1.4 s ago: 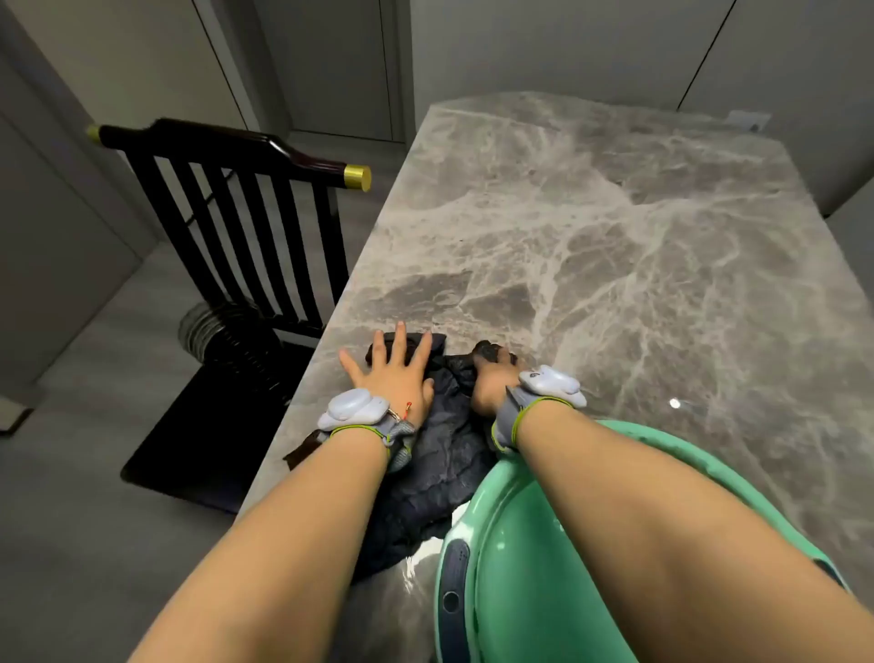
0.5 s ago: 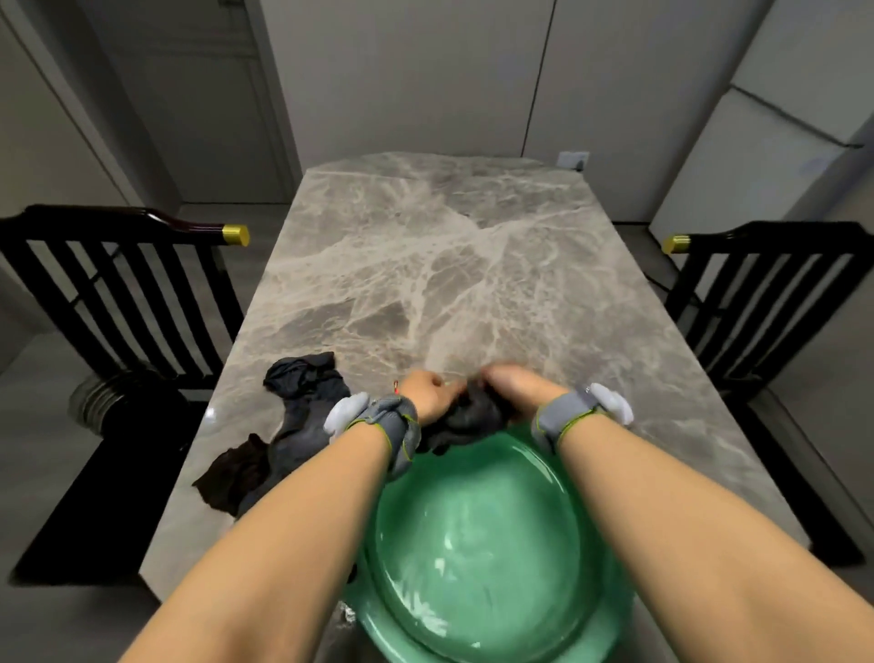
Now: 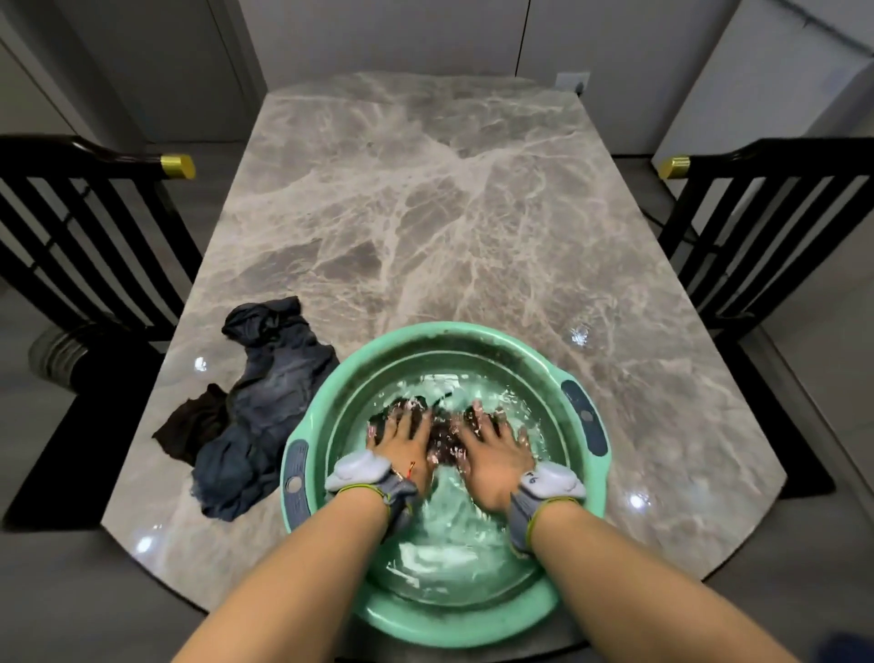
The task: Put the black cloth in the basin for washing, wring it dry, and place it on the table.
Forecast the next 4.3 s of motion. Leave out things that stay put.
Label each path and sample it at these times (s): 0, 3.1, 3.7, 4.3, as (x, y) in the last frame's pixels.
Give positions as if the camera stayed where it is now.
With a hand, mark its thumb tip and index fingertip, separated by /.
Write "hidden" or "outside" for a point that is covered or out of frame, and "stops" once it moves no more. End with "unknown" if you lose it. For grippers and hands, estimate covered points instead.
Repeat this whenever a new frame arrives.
black mesh cloth: (440, 432) (448, 449) (459, 439) (447, 428)
left hand: (428, 453)/(430, 402) (438, 374)/(441, 379) (448, 407)/(423, 397) (427, 376)/(435, 377)
right hand: (460, 455)/(454, 411) (432, 389)/(446, 436) (468, 404)/(486, 394) (425, 404)/(444, 434)

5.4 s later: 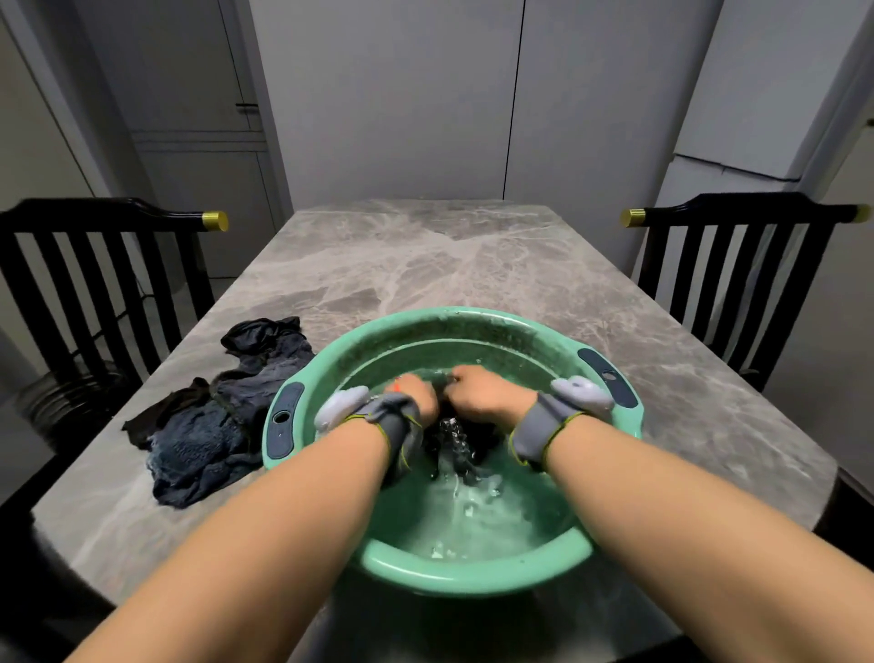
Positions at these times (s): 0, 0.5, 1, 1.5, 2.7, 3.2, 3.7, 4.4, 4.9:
black mesh cloth: (456, 440) (454, 370) (462, 431) (445, 366) (450, 435) (446, 410) (435, 405) (445, 435) (434, 381)
left hand: (420, 384)/(414, 395) (427, 297)/(444, 344) (446, 382)/(418, 385) (425, 332)/(439, 356) (411, 396)/(394, 403) (421, 350)/(426, 363) (421, 306)/(433, 342) unknown
right hand: (443, 391)/(441, 410) (450, 300)/(450, 347) (452, 392)/(470, 375) (428, 327)/(434, 344) (489, 368)/(486, 379) unknown

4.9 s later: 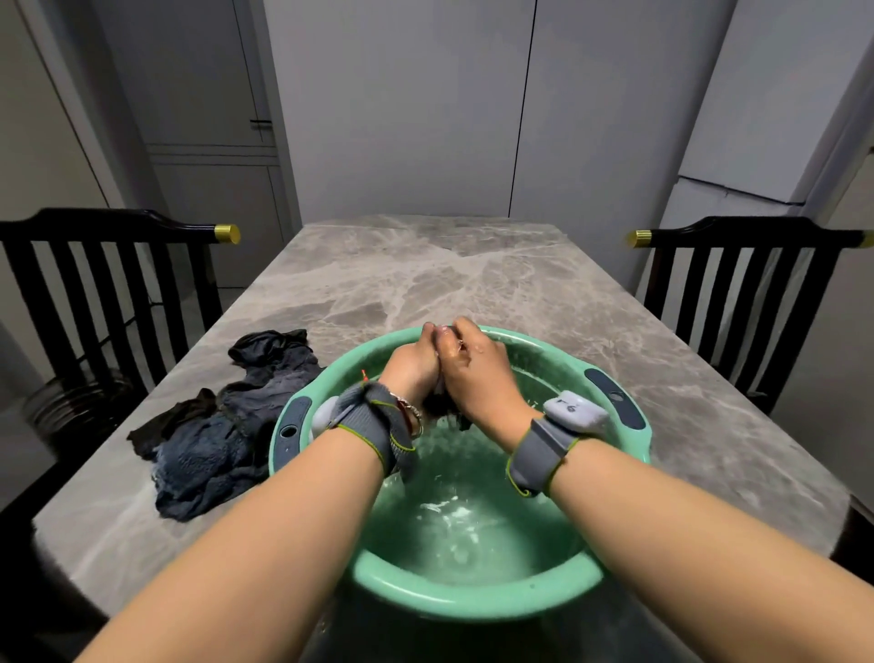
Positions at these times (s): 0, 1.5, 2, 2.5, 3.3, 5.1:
black mesh cloth: (441, 399) (455, 396) (450, 456) (434, 400) (459, 440) (458, 332)
left hand: (434, 321)/(457, 356) (451, 338)/(457, 374) (429, 425)/(421, 424) (430, 349)/(464, 359) (440, 392)/(434, 419) (384, 263)/(380, 293)
right hand: (435, 332)/(441, 356) (450, 327)/(451, 365) (461, 443)/(464, 421) (411, 340)/(432, 356) (463, 400)/(454, 413) (554, 259)/(567, 258)

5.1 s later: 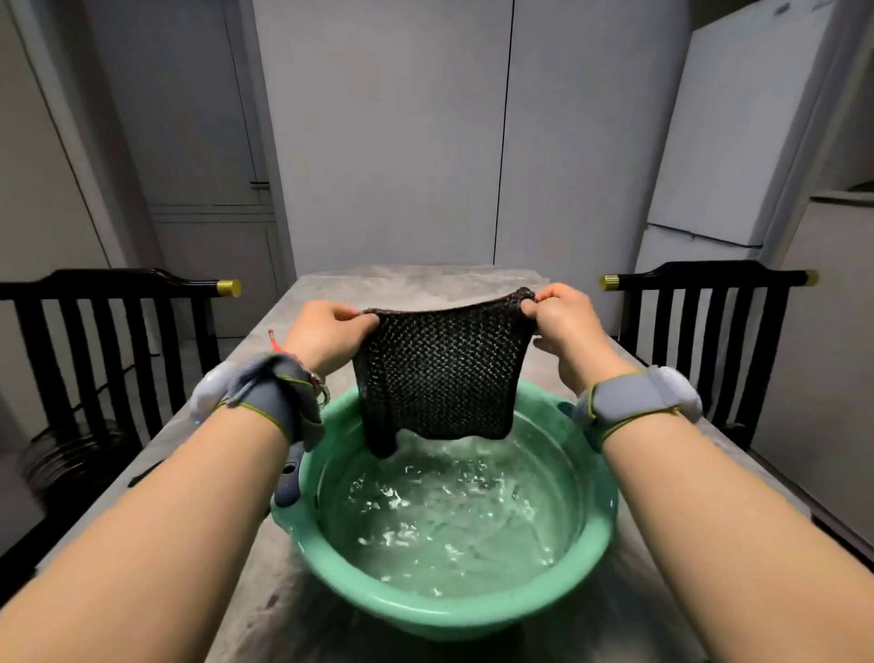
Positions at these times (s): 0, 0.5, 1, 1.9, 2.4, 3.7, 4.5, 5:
black mesh cloth: (441, 372) (444, 497) (435, 503) (442, 472) (453, 448) (446, 410) (431, 401) (441, 420)
left hand: (374, 313)/(372, 339) (409, 438)/(389, 448) (391, 412)/(387, 433) (423, 420)/(392, 415) (406, 400)/(398, 419) (430, 351)/(441, 405) (399, 364)/(432, 404) (426, 352)/(434, 408)
right hand: (523, 305)/(532, 305) (483, 424)/(496, 432) (436, 433)/(436, 445) (463, 414)/(476, 403) (457, 407)/(451, 410) (440, 415)/(440, 420) (451, 415)/(430, 348) (435, 421)/(440, 432)

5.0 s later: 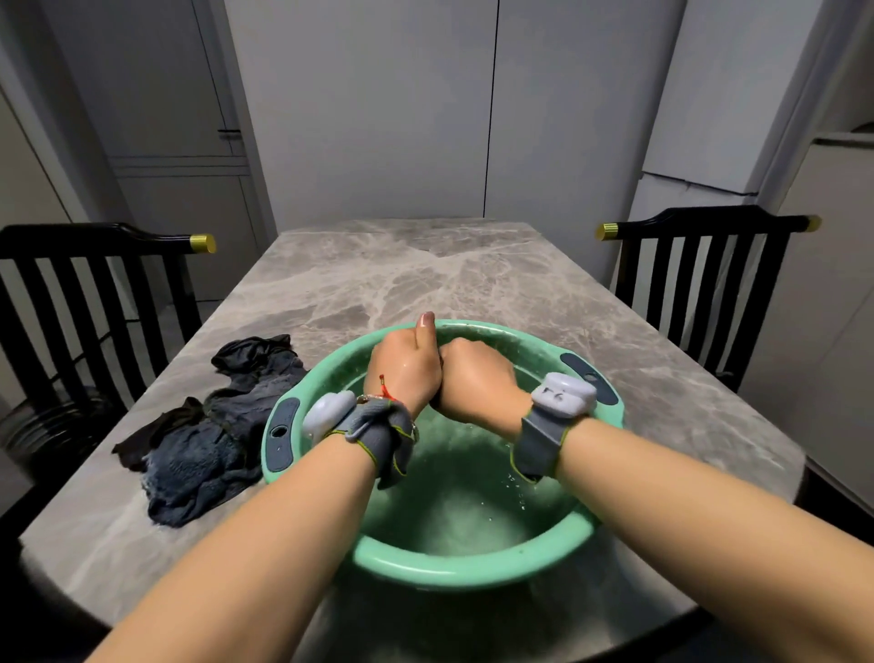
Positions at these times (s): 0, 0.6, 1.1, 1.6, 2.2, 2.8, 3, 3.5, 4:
black mesh cloth: (440, 376) (463, 385) (463, 303) (471, 301) (440, 307) (422, 312) (417, 305) (436, 339) (544, 333)
left hand: (422, 305)/(432, 364) (474, 317)/(460, 374) (438, 252)/(429, 272) (466, 226)/(468, 271) (433, 203)/(425, 216) (339, 255)/(346, 204) (322, 256)/(342, 241) (371, 275)/(368, 283) (507, 288)/(505, 314)
right hand: (433, 377)/(439, 389) (450, 427)/(463, 421) (516, 316)/(499, 289) (481, 240)/(470, 236) (504, 304)/(492, 282) (504, 285)/(488, 296) (514, 275)/(510, 285) (476, 258)/(490, 268) (570, 279)/(557, 270)

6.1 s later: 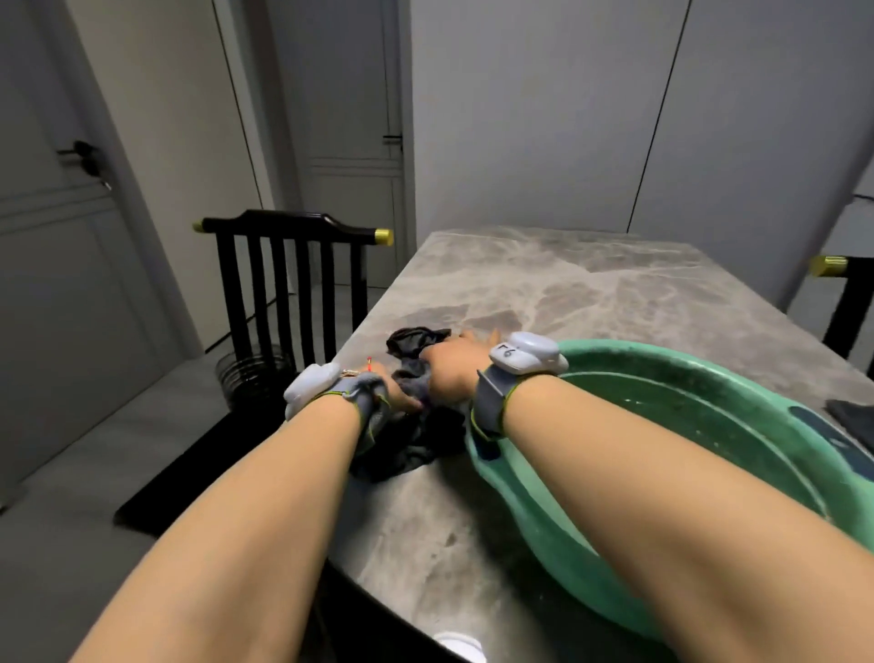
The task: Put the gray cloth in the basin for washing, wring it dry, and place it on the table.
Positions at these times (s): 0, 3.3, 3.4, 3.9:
gray cloth: (414, 380) (615, 447) (633, 459) (639, 431)
left hand: (410, 392)/(386, 384) (582, 451)/(566, 438) (600, 416)/(582, 430) (604, 361)/(620, 389)
right hand: (426, 372)/(431, 363) (624, 464)/(615, 429) (621, 424)/(609, 425) (607, 354)/(621, 374)

